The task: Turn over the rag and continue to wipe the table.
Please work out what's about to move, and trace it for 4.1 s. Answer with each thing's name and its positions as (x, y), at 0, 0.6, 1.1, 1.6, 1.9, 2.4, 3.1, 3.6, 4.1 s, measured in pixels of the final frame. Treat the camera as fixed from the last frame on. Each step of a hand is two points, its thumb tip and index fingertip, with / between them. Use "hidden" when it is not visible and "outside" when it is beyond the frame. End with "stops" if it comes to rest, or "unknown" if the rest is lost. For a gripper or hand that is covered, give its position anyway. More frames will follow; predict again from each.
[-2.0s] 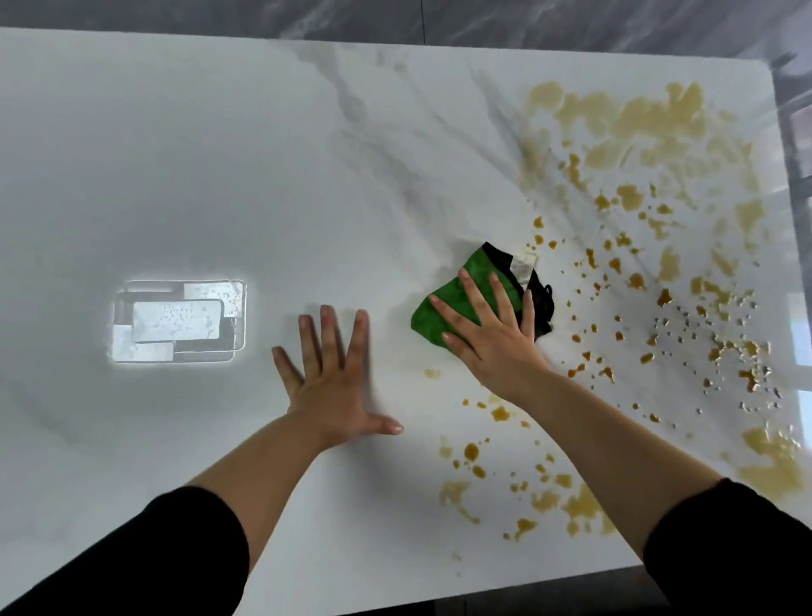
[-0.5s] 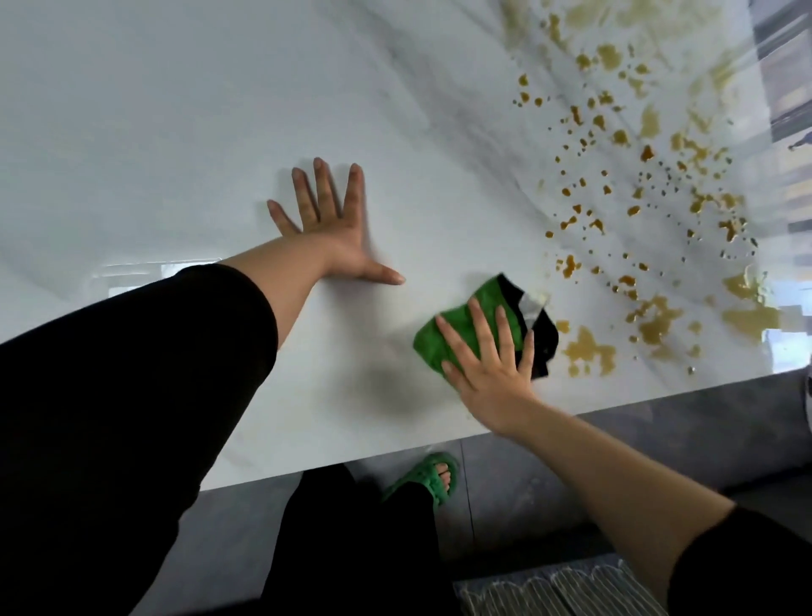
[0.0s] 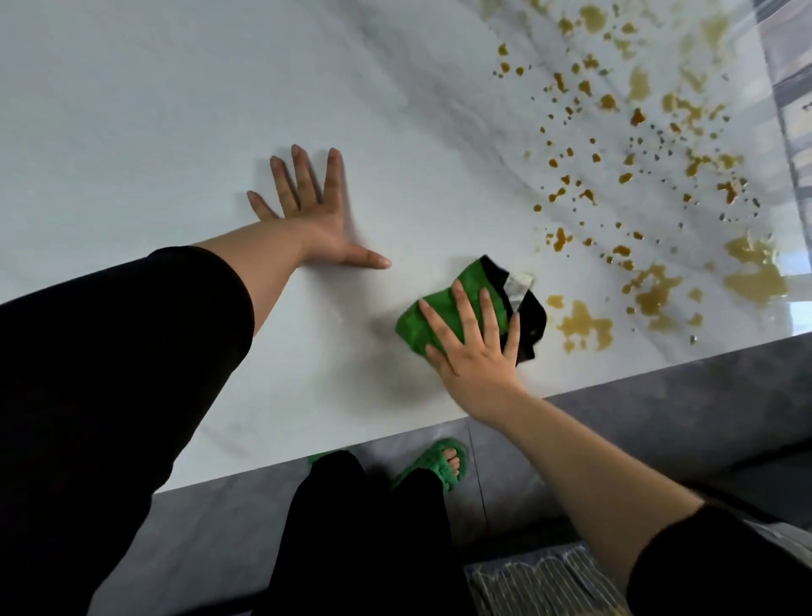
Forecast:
green rag with black trim: (473, 312) (492, 341) (514, 338) (524, 306) (536, 334) (593, 326) (615, 319) (603, 271) (580, 194)
left hand: (395, 271)/(333, 152) (399, 270)/(336, 153) (397, 271)/(334, 152) (401, 257)/(333, 153) (507, 265)/(421, 197) (528, 271)/(432, 205) (531, 272)/(434, 206) (535, 271)/(436, 203) (535, 265)/(432, 199)
right hand: (425, 346)/(422, 302) (445, 370)/(445, 325) (457, 361)/(467, 314) (464, 320)/(479, 277) (476, 347)/(494, 304) (536, 327)/(558, 289) (555, 324)/(576, 284) (547, 280)/(561, 239) (525, 201)/(535, 161)

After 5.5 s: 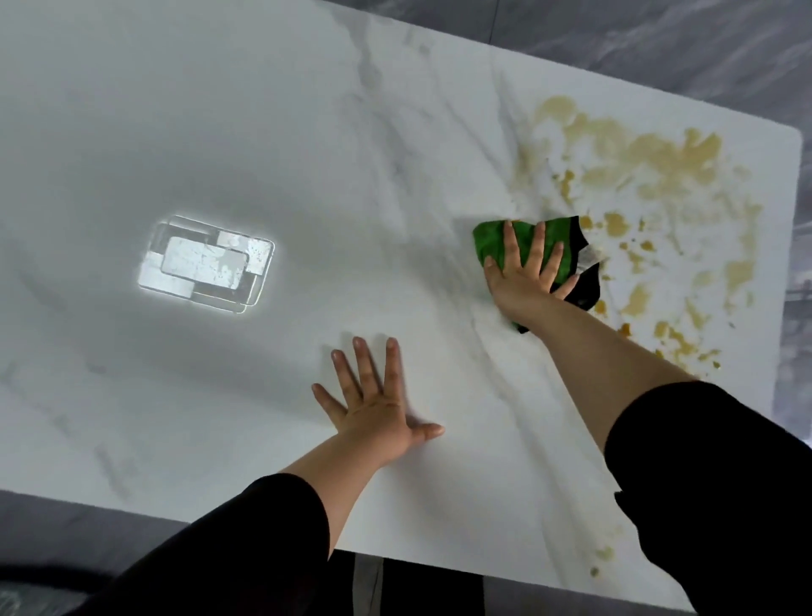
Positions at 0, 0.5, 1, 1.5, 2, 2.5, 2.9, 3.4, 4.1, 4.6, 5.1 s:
green rag with black trim: (537, 264) (532, 271) (539, 268) (540, 263) (544, 198) (545, 184) (555, 105) (549, 206) (545, 233) (519, 261) (589, 259)
left hand: (447, 429)/(381, 339) (444, 429)/(381, 338) (428, 415)/(382, 338) (478, 232)/(429, 137) (465, 249)/(430, 138) (464, 247)/(430, 137) (465, 247)/(431, 139) stops
right hand: (484, 254)/(507, 219) (477, 264)/(502, 227) (486, 274)/(503, 235) (487, 272)/(505, 233) (491, 197)/(511, 163) (497, 187)/(515, 150) (505, 94)/(525, 65) (501, 221)/(516, 180) (512, 248)/(519, 207) (522, 258)/(533, 238) (580, 289)/(584, 267)

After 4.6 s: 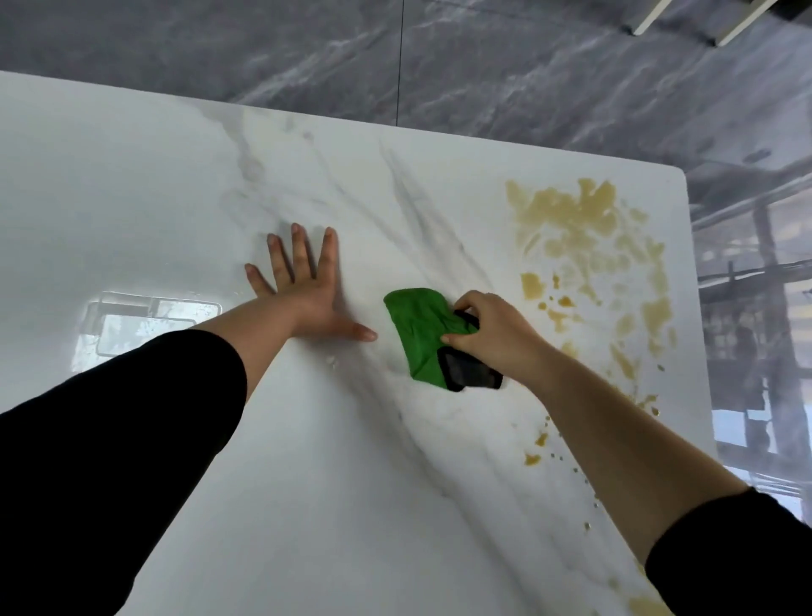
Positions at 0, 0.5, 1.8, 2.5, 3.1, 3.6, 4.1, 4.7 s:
green rag with black trim: (439, 340) (501, 343) (496, 376) (527, 331) (528, 223) (516, 193) (506, 331) (513, 488)
left hand: (383, 342)/(328, 228) (383, 341)/(327, 227) (385, 337)/(328, 222) (385, 338)/(330, 225) (386, 336)/(330, 223) (385, 336)/(327, 224) (384, 337)/(327, 221) (373, 342)/(356, 279)
right hand: (441, 338)/(450, 313) (498, 375)/(497, 352) (453, 387)/(476, 341) (487, 340)/(503, 296) (491, 223)/(502, 188) (480, 189)/(491, 155) (471, 339)/(482, 294) (473, 498)/(488, 445)

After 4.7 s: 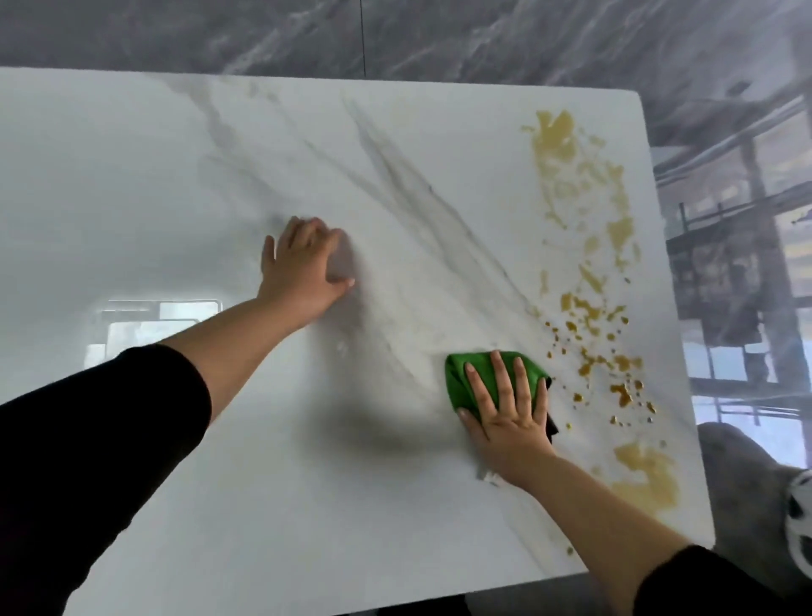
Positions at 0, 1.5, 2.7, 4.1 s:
green rag with black trim: (497, 398) (565, 453) (625, 500) (604, 546)
left hand: (357, 283)/(334, 227) (525, 553)/(454, 439) stops
right hand: (462, 410)/(473, 365) (527, 457)/(541, 420) (587, 503)/(598, 456) (596, 527)/(601, 489)

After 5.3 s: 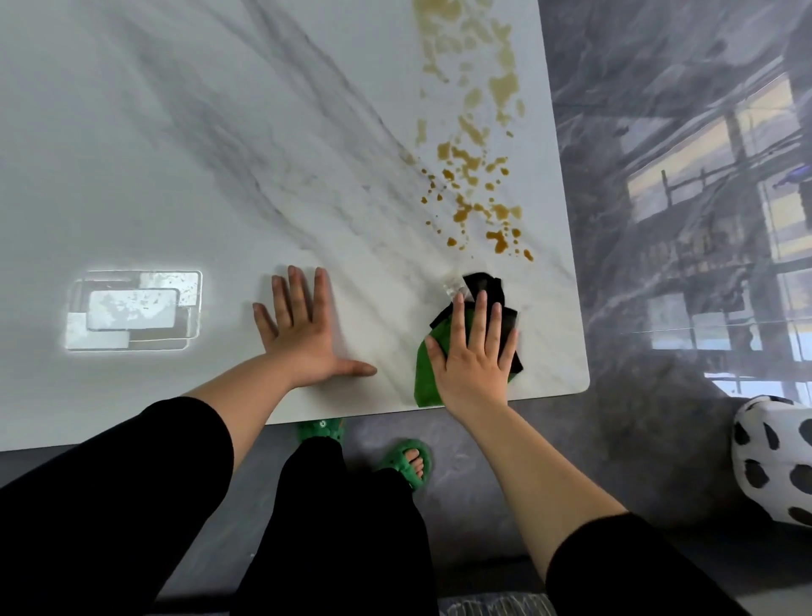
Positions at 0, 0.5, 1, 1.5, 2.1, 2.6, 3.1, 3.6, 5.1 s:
green rag with black trim: (467, 340) (478, 310) (504, 300) (497, 307) (506, 229) (496, 219) (486, 255) (478, 169) (439, 127)
left hand: (382, 372)/(314, 265) (383, 323)/(323, 243) (423, 263)/(359, 168) (419, 271)/(357, 164) stops
right hand: (430, 336)/(465, 296) (439, 302)/(474, 263) (470, 286)/(508, 255) (461, 297)/(496, 268) (464, 224)/(502, 190) (443, 221)/(494, 175) (437, 263)/(481, 217) (427, 173)/(474, 126) (388, 130)/(432, 85)

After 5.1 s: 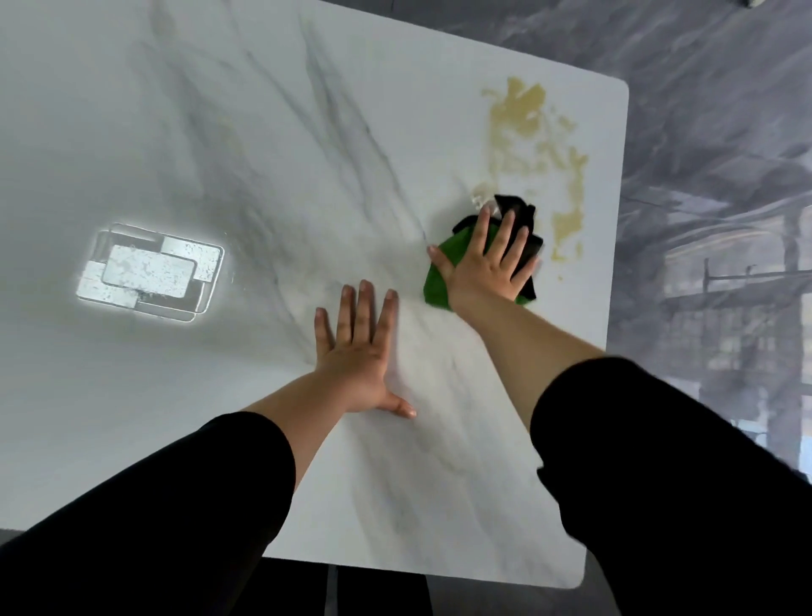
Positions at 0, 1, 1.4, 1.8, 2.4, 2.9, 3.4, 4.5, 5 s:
green rag with black trim: (485, 255) (504, 375) (508, 373) (509, 372) (578, 217) (571, 257) (571, 179) (573, 165) (590, 127)
left hand: (420, 418)/(386, 286) (419, 410)/(387, 285) (453, 287)/(430, 198) (461, 274)/(446, 148) stops
right hand: (429, 247)/(489, 209) (453, 371)/(497, 325) (466, 366)/(499, 325) (466, 365)/(502, 325) (536, 206)/(573, 169) (532, 250)/(564, 212) (532, 170)/(565, 132) (536, 157)/(566, 117) (554, 117)/(584, 84)

